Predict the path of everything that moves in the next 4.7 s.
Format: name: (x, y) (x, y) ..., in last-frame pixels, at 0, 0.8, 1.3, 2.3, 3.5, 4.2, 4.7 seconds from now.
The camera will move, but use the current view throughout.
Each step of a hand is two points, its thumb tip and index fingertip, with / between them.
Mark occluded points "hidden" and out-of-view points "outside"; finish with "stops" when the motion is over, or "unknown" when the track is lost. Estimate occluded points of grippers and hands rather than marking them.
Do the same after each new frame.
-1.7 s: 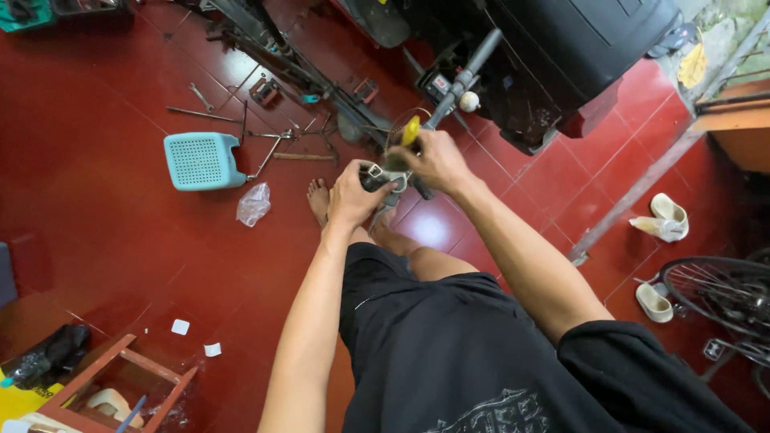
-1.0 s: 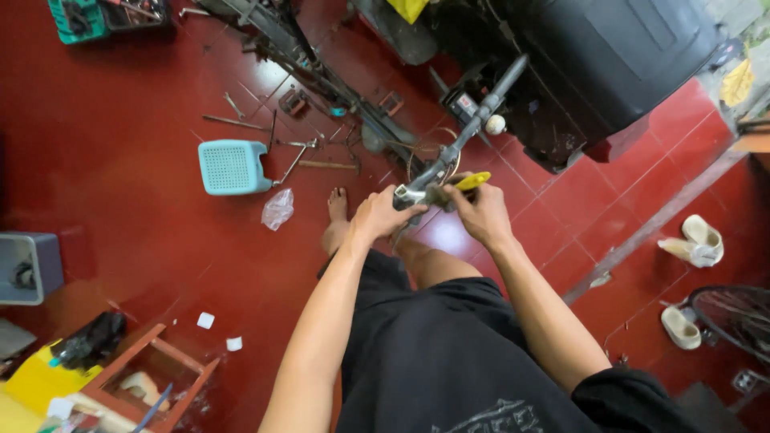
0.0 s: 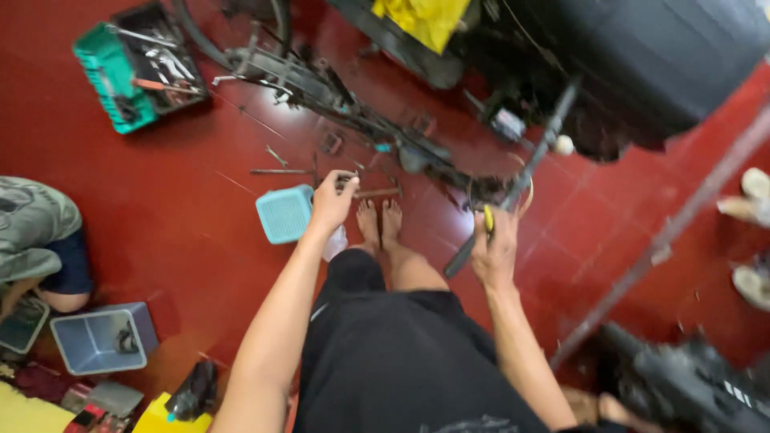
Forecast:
yellow-handled brush: (487, 221) (412, 173) (310, 117) (332, 125) (336, 111) (297, 88) (286, 79)
left hand: (357, 182)/(354, 177) (242, 105)/(241, 101) (291, 124)/(294, 100) (309, 75)/(309, 66) (304, 98)/(305, 94) (265, 55)/(258, 51) (269, 60)/(265, 54)
right hand: (478, 217)/(479, 214) (410, 176)/(411, 179) (311, 132)/(319, 116) (346, 114)/(346, 108) (338, 105)/(344, 107) (303, 82)/(304, 82) (290, 75)/(299, 74)

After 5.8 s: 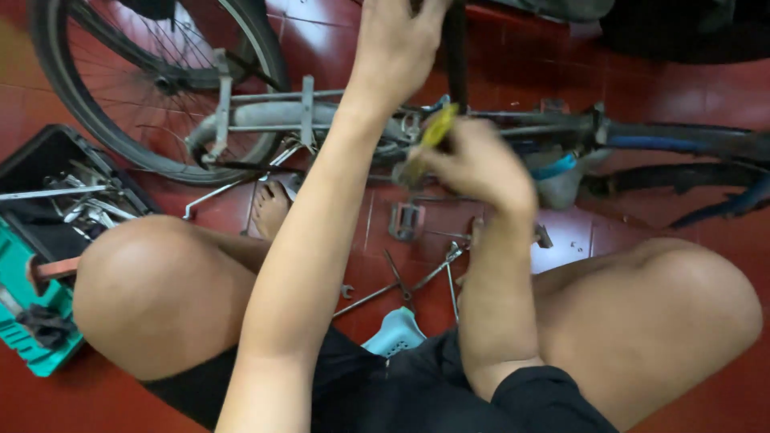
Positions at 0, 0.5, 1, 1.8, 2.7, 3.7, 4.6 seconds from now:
yellow-handled brush: (430, 142) (447, 253) (469, 248) stops
blue quick-release seat clamp bolt: (457, 127) (457, 127) (457, 127) (457, 127) (483, 115) (469, 119) (472, 118)
right hand: (421, 159)/(428, 155) (421, 256)/(431, 254) (469, 236)/(485, 238) (464, 244)/(468, 254) (476, 174)/(465, 186) (472, 140)/(461, 154) (474, 145)/(461, 160)

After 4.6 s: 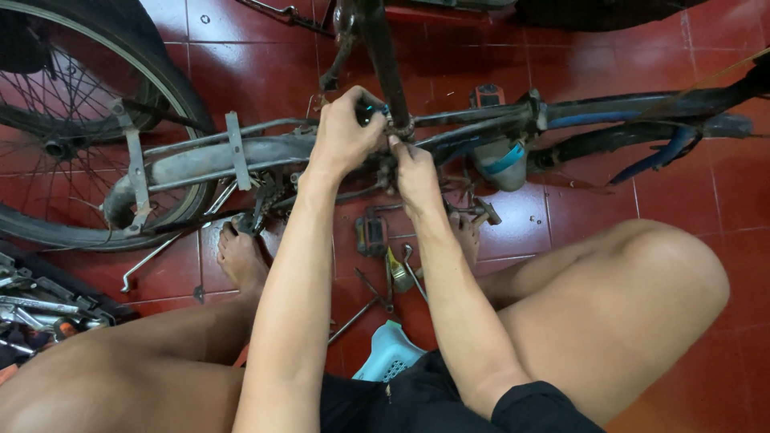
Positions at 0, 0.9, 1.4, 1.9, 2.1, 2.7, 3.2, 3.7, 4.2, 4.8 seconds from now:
wooden-handled hammer: (479, 220) (479, 220) (479, 220) (475, 222) (480, 220) (460, 227) (413, 267) (414, 168) (412, 172) (424, 132)
blue quick-release seat clamp bolt: (384, 118) (393, 111) (393, 106) (390, 106) (394, 111) (385, 112) (381, 103) (391, 108) (397, 107) (397, 111)
left hand: (379, 118)/(380, 109) (377, 96)/(375, 89) (396, 128)/(386, 94) (401, 136)/(392, 95) (384, 111)/(386, 95) (375, 98)/(374, 92) (368, 88)/(370, 83) (377, 90)/(381, 84) stops
right hand: (395, 140)/(385, 157) (405, 257)/(416, 257) (424, 232)/(441, 224) (434, 230)/(469, 223) (454, 230)/(481, 220) (444, 224)/(464, 224) (446, 262)/(446, 240) (464, 169)/(470, 161) (484, 199)/(495, 197) (470, 164)/(490, 158)

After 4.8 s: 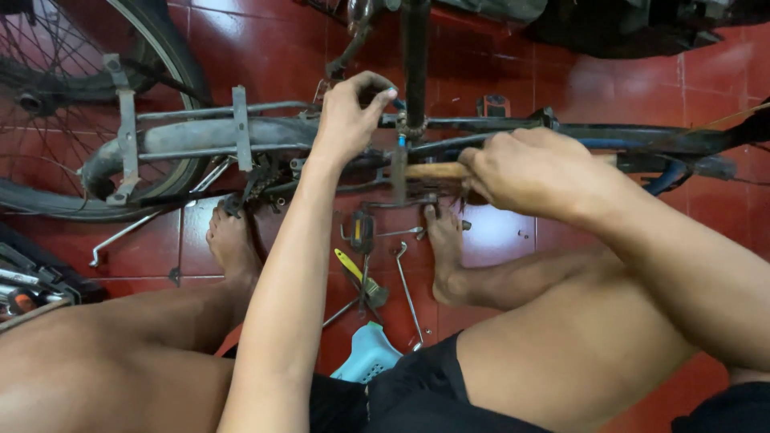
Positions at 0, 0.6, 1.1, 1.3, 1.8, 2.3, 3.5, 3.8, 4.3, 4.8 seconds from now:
wooden-handled hammer: (451, 172) (574, 52) (499, 28) (469, 55) (488, 41) (467, 82) (397, 199) (390, 198) (384, 189) (382, 188)
left hand: (388, 95)/(388, 91) (386, 96)/(390, 91) (388, 99)/(393, 94) (391, 100)/(392, 94) (390, 103)/(392, 98) (390, 105)/(387, 98) (393, 103)/(398, 96) (399, 108)/(398, 105) (395, 103)/(395, 104) (392, 104)/(393, 106)
right hand: (473, 192)/(492, 188) (591, 78)/(626, 68) (522, 67)/(519, 38) (509, 73)/(504, 44) (509, 71)/(511, 51) (502, 94)/(497, 70) (417, 140)/(424, 148) (415, 133)/(415, 139) (410, 134)/(407, 136) (401, 131)/(396, 142)

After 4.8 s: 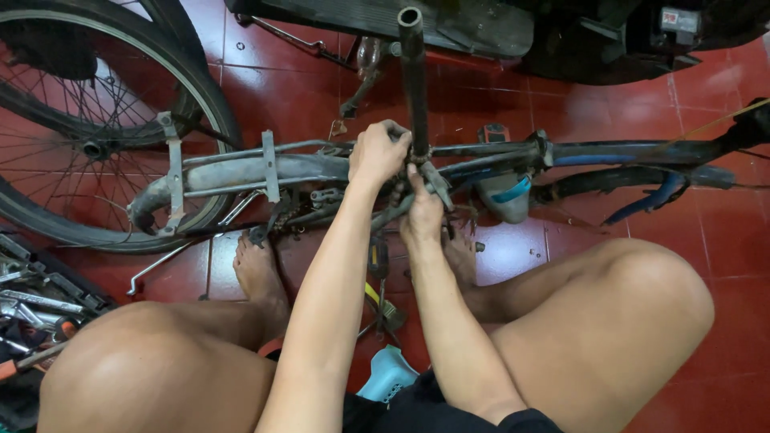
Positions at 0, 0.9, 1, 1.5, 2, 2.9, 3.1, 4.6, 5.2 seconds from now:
wooden-handled hammer: (401, 209) (437, 205) (430, 208) (439, 200) (441, 196) (436, 232) (442, 217) (446, 228) (452, 227)
blue quick-release seat clamp bolt: (407, 154) (413, 147) (410, 150) (409, 150) (411, 138) (411, 155) (414, 158) (430, 150) (416, 154)
left hand: (404, 137)/(405, 139) (403, 136)/(404, 131) (406, 135)/(404, 131) (406, 124)/(406, 126) (408, 118)/(403, 111) (411, 134)/(416, 121) (411, 137)/(419, 122) (435, 184)/(425, 145) (422, 164)/(419, 137)
right hand: (414, 159)/(411, 170) (416, 185)/(425, 187) (408, 192)/(418, 193) (426, 185)/(431, 188) (428, 190)/(435, 187) (450, 177)/(448, 181) (478, 175)/(472, 173) (466, 178)/(469, 172) (468, 180)/(480, 171)

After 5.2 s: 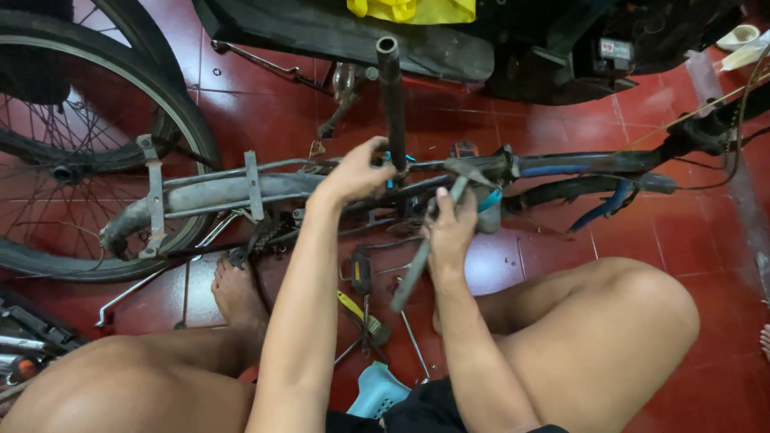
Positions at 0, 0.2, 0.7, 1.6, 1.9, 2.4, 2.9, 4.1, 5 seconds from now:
wooden-handled hammer: (430, 237) (445, 205) (475, 205) (404, 233) (406, 232) (408, 216) (410, 215) (404, 213) (418, 214)
left hand: (399, 177)/(394, 152) (384, 169)/(389, 149) (394, 184)/(389, 142) (336, 126)/(343, 104) (334, 128)/(343, 104) (334, 128)/(343, 106) (332, 129)/(342, 108) (366, 146)/(378, 128) (382, 170)/(387, 153)
right hand: (442, 192)/(454, 182) (431, 204)/(431, 191) (457, 209)/(454, 188) (412, 234)/(395, 207) (415, 233)/(395, 206) (417, 224)/(397, 195) (421, 226)/(402, 198) (400, 225)/(401, 221) (411, 206)/(404, 217)

